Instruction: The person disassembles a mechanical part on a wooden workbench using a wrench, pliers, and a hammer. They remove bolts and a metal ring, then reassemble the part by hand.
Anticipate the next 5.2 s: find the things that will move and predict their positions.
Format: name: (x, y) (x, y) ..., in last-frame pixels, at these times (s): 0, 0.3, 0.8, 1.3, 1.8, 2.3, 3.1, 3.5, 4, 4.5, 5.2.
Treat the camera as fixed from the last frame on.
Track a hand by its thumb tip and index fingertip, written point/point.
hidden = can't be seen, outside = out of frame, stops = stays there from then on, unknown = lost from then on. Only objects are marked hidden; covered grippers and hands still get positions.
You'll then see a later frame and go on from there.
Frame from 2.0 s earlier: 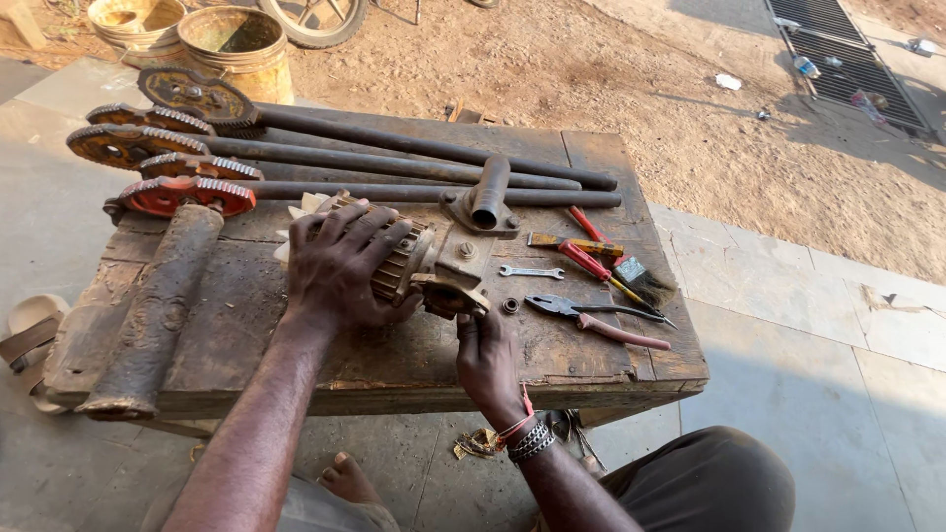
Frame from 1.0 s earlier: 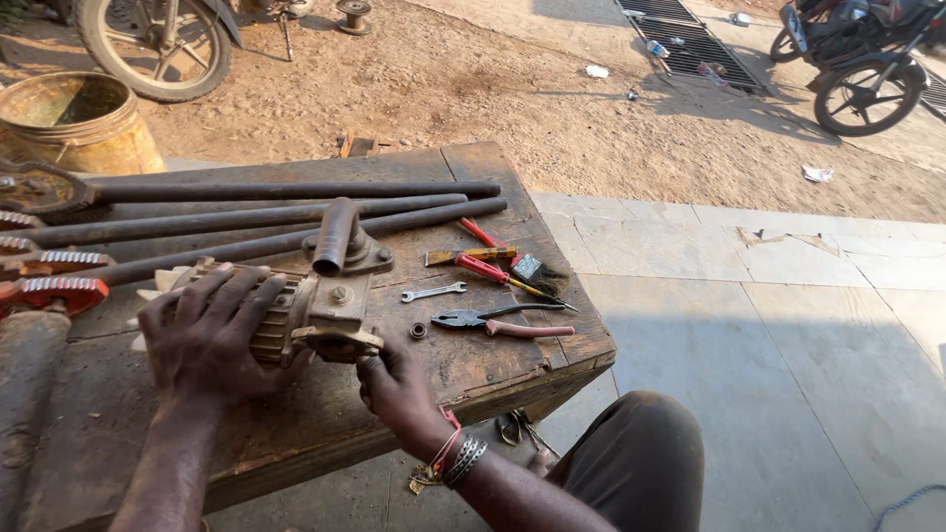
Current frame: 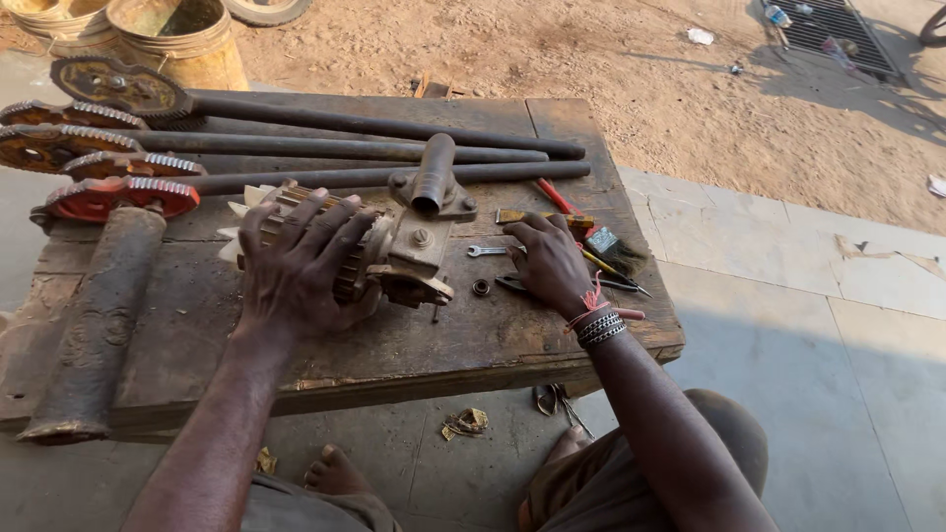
small silver wrench: (492, 251) (481, 256) (473, 290) (466, 283) (459, 275) (452, 291) (459, 321) (437, 324) (455, 308) (459, 300) (438, 326)
left hand: (379, 278)/(366, 214) (377, 291)/(366, 211) (415, 313)/(392, 222) (424, 314)/(389, 225) (424, 305)/(391, 231) (422, 310)/(393, 229) (416, 304)/(398, 280) (412, 301)/(380, 251) (411, 300)/(387, 244) (413, 294)/(392, 246) (406, 301)/(389, 247)
right hand: (507, 249)/(504, 229) (498, 264)/(499, 252) (474, 300)/(468, 285) (452, 289)/(444, 274) (454, 279)/(457, 260) (450, 305)/(459, 303) (473, 324)/(480, 312) (452, 334)/(451, 320) (456, 308)/(481, 276) (468, 298)/(471, 289) (435, 368)/(437, 356)

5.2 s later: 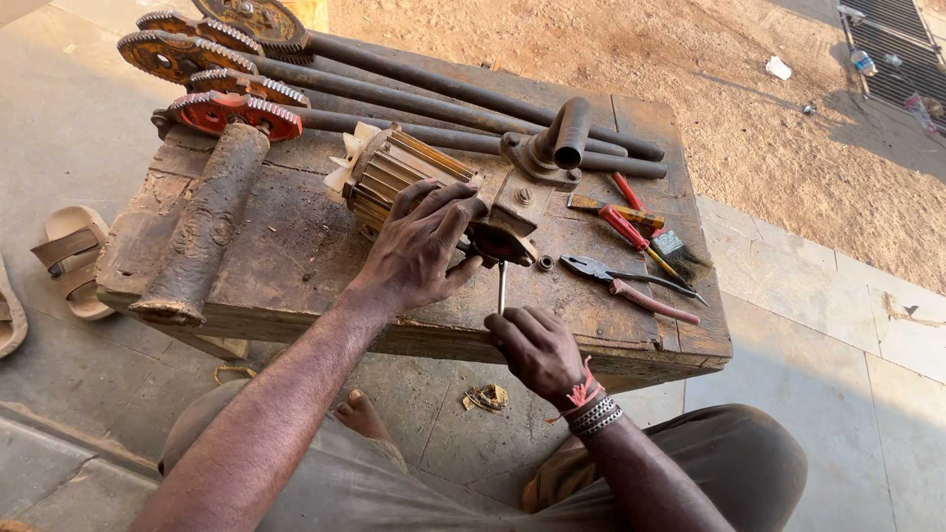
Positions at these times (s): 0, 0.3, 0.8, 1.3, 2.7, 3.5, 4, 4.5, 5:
small silver wrench: (501, 291) (492, 287) (493, 289) (488, 307) (497, 350) hidden hidden hidden hidden
pliers with one pink handle: (618, 282) (618, 282) (618, 282) (618, 282) (618, 282) (593, 272) (612, 271) (526, 343) (494, 337)
left hand: (478, 261)/(477, 205) (479, 259)/(478, 203) (474, 258)/(476, 206) (470, 262)/(468, 205) (476, 269)/(480, 203) (497, 276)/(481, 226) (530, 272)/(484, 193) (497, 250)/(484, 208) (497, 270)/(488, 192)
right hand: (490, 331)/(494, 320) (477, 329)/(474, 314) (477, 339)/(472, 321) (488, 328)/(492, 325) (519, 306)/(516, 309) (589, 296)/(603, 287) (635, 295)/(640, 310) (568, 416)/(526, 385) (550, 407)/(502, 382)

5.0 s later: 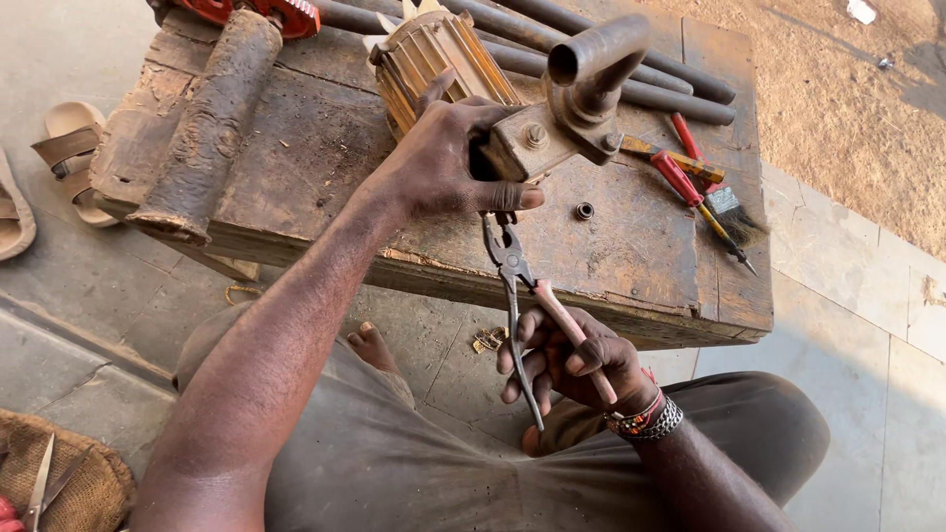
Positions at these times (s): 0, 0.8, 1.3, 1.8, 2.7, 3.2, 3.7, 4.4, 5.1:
pliers with one pink handle: (525, 288) (535, 273) (536, 283) (529, 280) (532, 282) (532, 280) (517, 283) (528, 287) (536, 270)
right hand: (574, 366)/(524, 334) (550, 345)/(549, 292) (594, 357)/(540, 321) (587, 357)/(537, 325) (580, 361)/(526, 322) (589, 352)/(538, 318) (531, 376)/(520, 344) (595, 360)/(526, 316) (542, 334)/(543, 279)

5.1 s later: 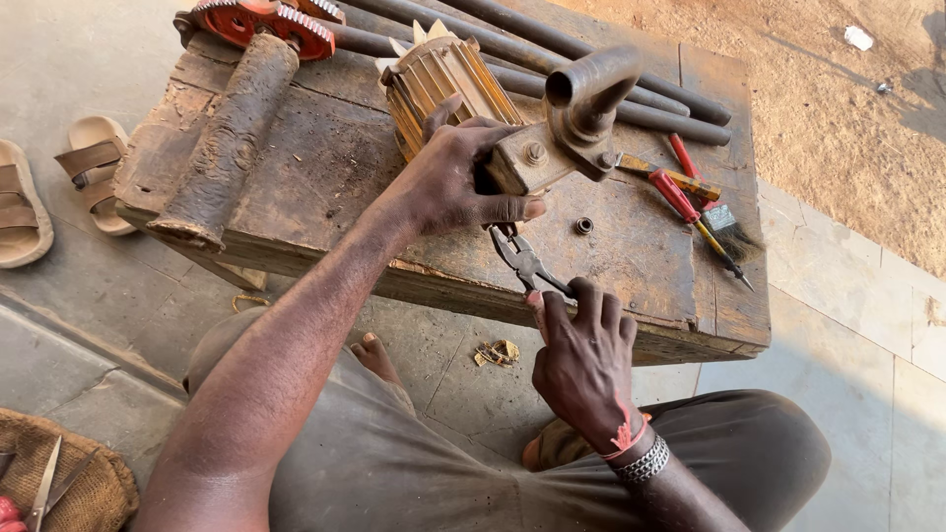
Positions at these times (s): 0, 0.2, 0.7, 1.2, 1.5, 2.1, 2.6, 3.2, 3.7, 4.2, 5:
pliers with one pink handle: (537, 282) (524, 297) (527, 293) (523, 294) (526, 293) (540, 281) (525, 295) (518, 296) (526, 302) (531, 292) (533, 284)
right hand: (542, 346)/(544, 292) (553, 389)/(512, 334) (586, 364)/(536, 330) (584, 358)/(541, 329) (588, 358)/(545, 330) (552, 350)/(554, 297) (587, 376)/(526, 333) (523, 385)/(511, 340) (583, 382)/(522, 329) (598, 358)/(541, 325) (549, 347)/(541, 323)

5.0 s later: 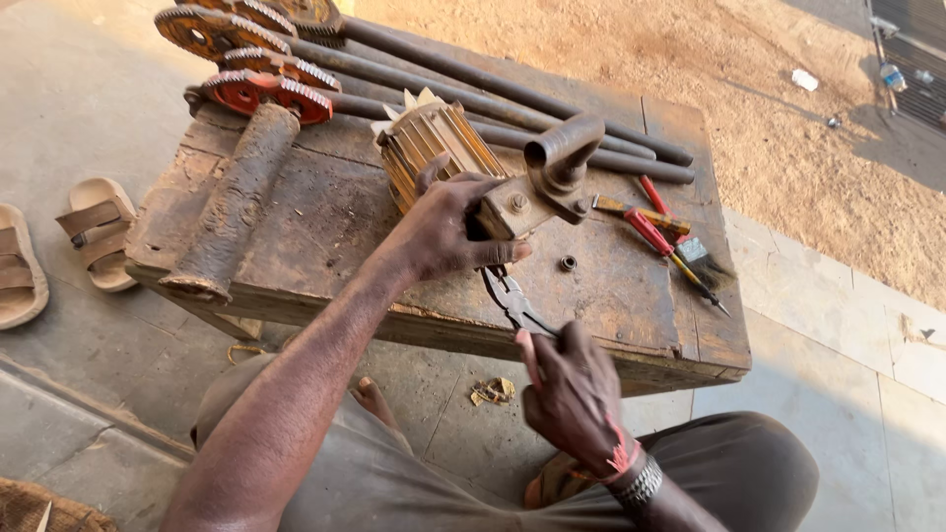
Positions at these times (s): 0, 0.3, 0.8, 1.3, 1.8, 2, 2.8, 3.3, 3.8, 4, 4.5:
pliers with one pink handle: (525, 321) (591, 285) (610, 223) (624, 260) stops
small metal bolt: (498, 272) (498, 273) (498, 273) hidden hidden hidden hidden hidden (559, 230) stops
left hand: (526, 263)/(515, 193) (524, 263)/(503, 160) (478, 283)/(489, 286) (477, 281)/(470, 274) (489, 275)/(493, 244) (480, 278)/(470, 270) (479, 278)/(466, 267) (561, 354)/(565, 351) (628, 323)/(644, 311) (524, 247)/(518, 233) (516, 255)/(493, 184)
right hand: (543, 381)/(535, 359) (616, 351)/(600, 295) (584, 261)/(594, 237) (518, 253)/(522, 242) (491, 284)/(501, 282) (490, 287)/(495, 276) (517, 238)/(507, 219) (544, 254)/(543, 243) (640, 270)/(652, 264) (593, 286)/(628, 271) (573, 252)/(596, 231)

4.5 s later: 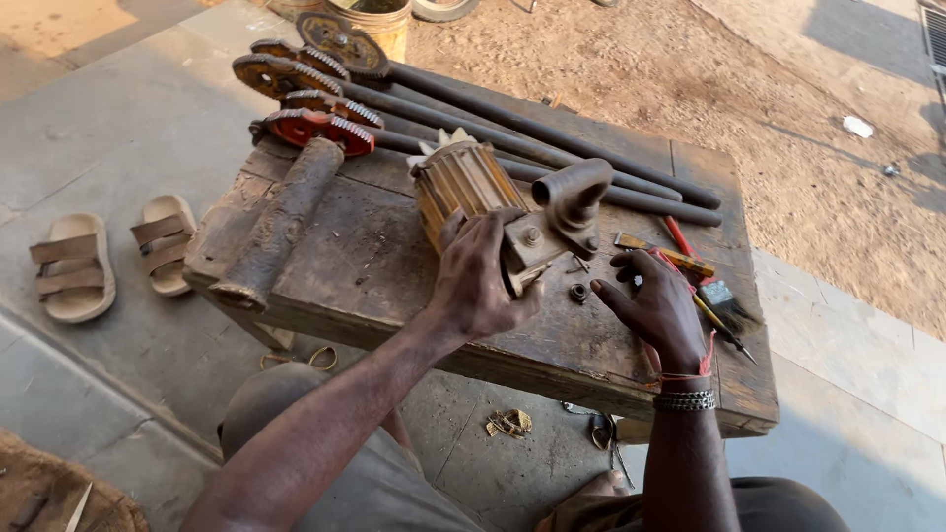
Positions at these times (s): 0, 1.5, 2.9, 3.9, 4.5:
rusty electric water pump with bent pipe: (498, 214) (503, 235) (492, 233) stops
pliers with one pink handle: (650, 349) (621, 280) (605, 235) (511, 269) (580, 240)
left hand: (534, 288)/(514, 219) (480, 275)/(440, 159) (461, 272)/(433, 143) (458, 270)/(415, 143) (456, 276)/(405, 142)
right hand: (594, 288)/(618, 269) (570, 306)/(585, 270) (578, 301)/(581, 255) (506, 341)/(503, 289) (552, 312)/(558, 248)

